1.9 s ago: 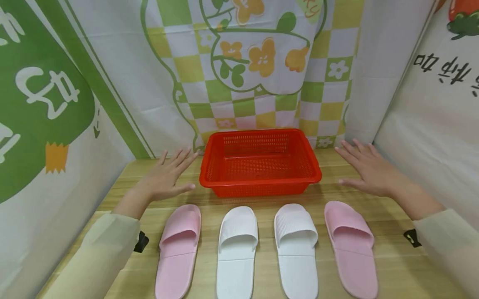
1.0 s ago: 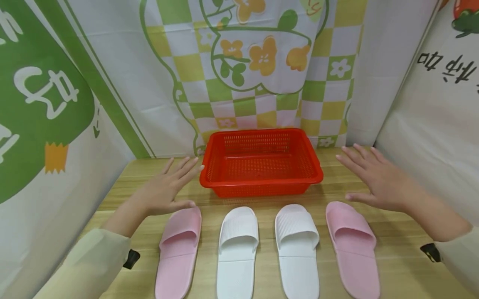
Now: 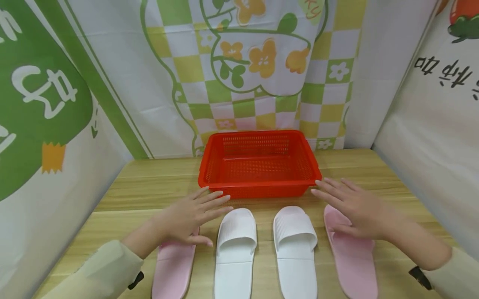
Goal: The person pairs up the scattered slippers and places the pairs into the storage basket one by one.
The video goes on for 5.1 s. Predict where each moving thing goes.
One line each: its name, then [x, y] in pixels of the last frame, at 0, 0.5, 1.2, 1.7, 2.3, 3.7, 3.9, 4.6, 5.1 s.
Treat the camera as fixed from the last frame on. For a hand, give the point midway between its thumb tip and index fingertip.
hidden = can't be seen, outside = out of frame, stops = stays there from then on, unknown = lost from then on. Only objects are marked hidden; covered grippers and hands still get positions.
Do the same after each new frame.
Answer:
left hand: [217, 224] [227, 237] [240, 239] [243, 235] unknown
right hand: [313, 207] [304, 216] [293, 220] [290, 225] [286, 231] [289, 236] stops

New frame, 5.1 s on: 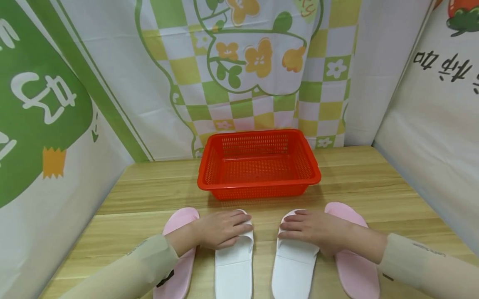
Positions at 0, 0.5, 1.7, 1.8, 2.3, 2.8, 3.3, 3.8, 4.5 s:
white slipper: [234, 256] [230, 254] [229, 246] [230, 242] [231, 226] [233, 212] [236, 208] [237, 206] [240, 209]
white slipper: [295, 254] [294, 250] [300, 219] [302, 213] [304, 197] [300, 194] [295, 196] [289, 197] [282, 193]
left hand: [240, 230] [233, 225] [226, 208] [224, 205] [218, 190] [217, 180] [219, 177] [222, 175] [226, 175]
right hand: [291, 238] [293, 231] [304, 203] [305, 201] [307, 186] [305, 184] [300, 187] [295, 189] [292, 187]

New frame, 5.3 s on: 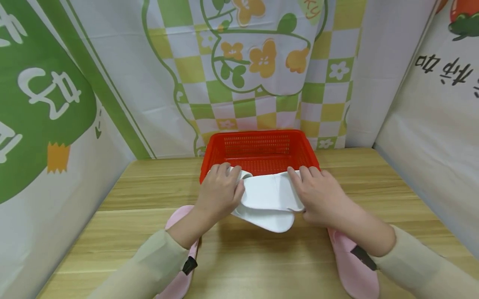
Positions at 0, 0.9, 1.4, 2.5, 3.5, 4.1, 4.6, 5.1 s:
white slipper: [279, 191] [274, 192] [272, 192] [272, 193] [265, 192] [263, 190] [260, 188] [259, 187]
right hand: [288, 188] [283, 190] [280, 194] [277, 191] [265, 193] [264, 192] [261, 189] [258, 188]

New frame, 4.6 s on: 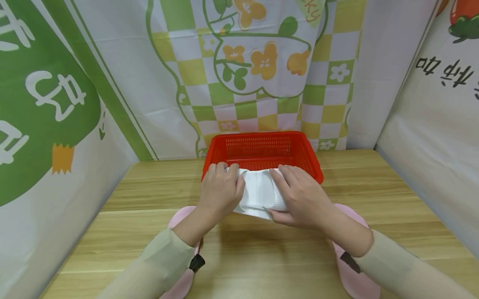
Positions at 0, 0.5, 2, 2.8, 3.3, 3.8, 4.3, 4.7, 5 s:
white slipper: [245, 208] [244, 206] [244, 200] [246, 193] [247, 190] [248, 187] [248, 185] stops
left hand: [230, 176] [230, 175] [229, 174] [231, 171] [233, 171] [235, 169] [237, 167] stops
right hand: [262, 190] [259, 188] [255, 187] [249, 186] [250, 185] [251, 185] [253, 185] [256, 184] [259, 183]

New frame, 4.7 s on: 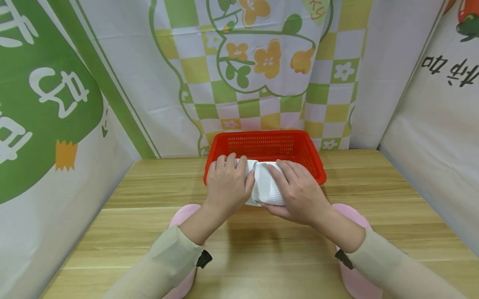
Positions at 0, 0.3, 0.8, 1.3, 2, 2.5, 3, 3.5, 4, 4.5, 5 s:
white slipper: [251, 183] [252, 180] [255, 178] [259, 170] [261, 156] [258, 151] [255, 150] [254, 151] [252, 154] [251, 157] [249, 157]
white slipper: [265, 183] [267, 182] [273, 178] [277, 172] [279, 157] [274, 151] [270, 149] [267, 149] [264, 152] [262, 154] [259, 154]
left hand: [240, 165] [239, 164] [224, 163] [212, 164] [210, 170] [210, 174] stops
right hand: [259, 184] [261, 182] [267, 179] [273, 171] [275, 157] [268, 151] [263, 149] [261, 148] [258, 151] [256, 152] [253, 152]

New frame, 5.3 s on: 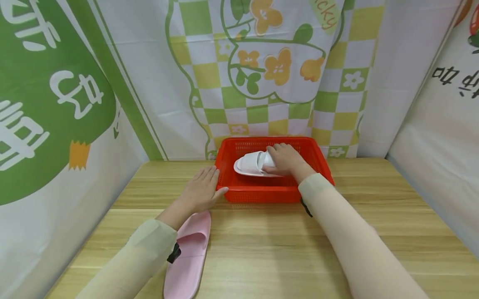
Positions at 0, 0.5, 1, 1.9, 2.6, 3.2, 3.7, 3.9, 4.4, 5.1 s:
right hand: [258, 158] [260, 159] [260, 163] [263, 164] [264, 165] [265, 166] [265, 165] [266, 165] [266, 164] [265, 161]

